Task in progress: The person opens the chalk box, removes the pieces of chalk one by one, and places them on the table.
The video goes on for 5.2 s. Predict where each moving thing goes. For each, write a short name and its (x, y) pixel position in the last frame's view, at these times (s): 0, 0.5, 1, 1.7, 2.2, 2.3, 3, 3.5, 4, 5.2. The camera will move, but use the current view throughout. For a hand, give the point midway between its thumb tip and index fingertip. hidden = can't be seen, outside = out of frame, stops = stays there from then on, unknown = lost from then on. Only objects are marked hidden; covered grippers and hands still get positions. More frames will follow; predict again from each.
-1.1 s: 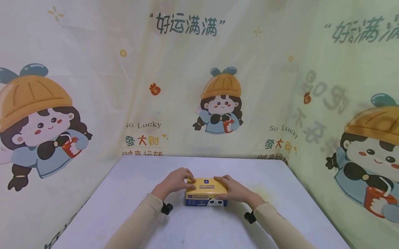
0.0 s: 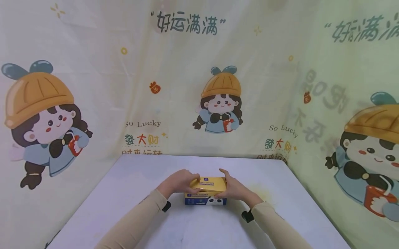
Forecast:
left hand: (199, 189) (188, 174) (192, 175) (194, 175) (181, 172) (179, 172) (195, 181) (199, 183) stops
right hand: (216, 184) (218, 184) (220, 181) (225, 169) (231, 171) (231, 173) (222, 184) (217, 189) (216, 187) (217, 178)

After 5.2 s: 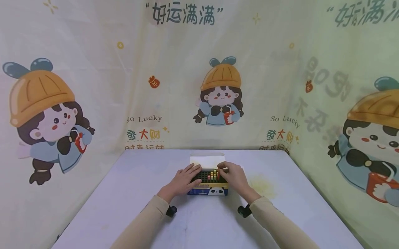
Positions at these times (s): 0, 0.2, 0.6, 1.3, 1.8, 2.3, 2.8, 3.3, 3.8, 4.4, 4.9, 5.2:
red-orange chalk stick: (219, 174) (222, 171) (232, 159) (247, 158) (254, 162) (256, 166) hidden hidden hidden (258, 178) (260, 182) (260, 182)
right hand: (218, 170) (219, 165) (226, 156) (241, 153) (249, 159) (251, 164) (254, 171) (256, 176) (256, 177) (258, 176) (255, 169) (249, 163)

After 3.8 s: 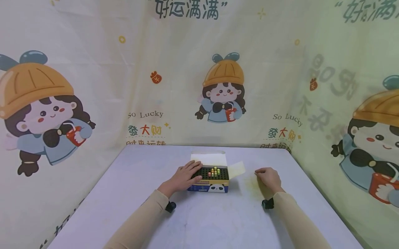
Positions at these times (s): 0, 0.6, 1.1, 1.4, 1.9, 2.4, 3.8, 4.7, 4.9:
right hand: (258, 175) (260, 174) (257, 167) (250, 162) (239, 156) (224, 156) (218, 176) stops

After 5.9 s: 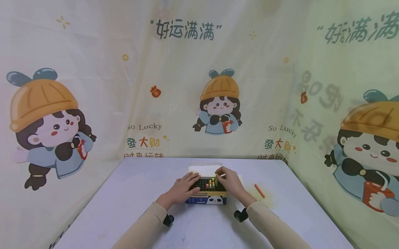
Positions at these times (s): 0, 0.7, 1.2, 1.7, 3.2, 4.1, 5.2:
lime green chalk stick: (216, 181) (224, 176) (228, 176) (232, 177) (244, 185) (248, 187) (254, 190)
right hand: (215, 177) (219, 170) (222, 169) (227, 170) (242, 180) (248, 186) (255, 185)

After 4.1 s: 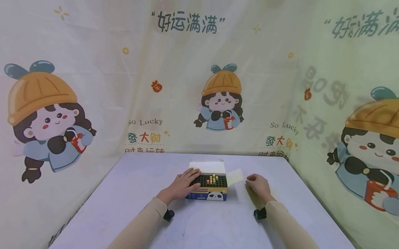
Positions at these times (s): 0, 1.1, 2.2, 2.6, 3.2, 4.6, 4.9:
right hand: (249, 183) (256, 183) (242, 167) (238, 161) (221, 169) (212, 183) (212, 183)

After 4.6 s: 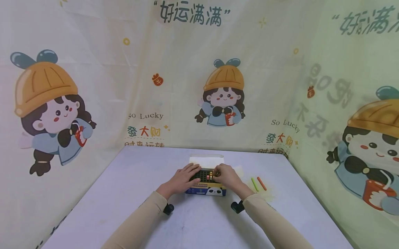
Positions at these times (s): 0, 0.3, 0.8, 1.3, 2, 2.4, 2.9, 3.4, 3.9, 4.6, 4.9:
pale yellow chalk stick: hidden hidden hidden (213, 173) (214, 170) (215, 165) (219, 167) (216, 165) (222, 167) (229, 170) (234, 171)
right hand: (212, 179) (212, 180) (213, 179) (212, 177) (212, 169) (216, 159) (218, 161) (219, 161) (222, 157) (227, 160) (233, 161)

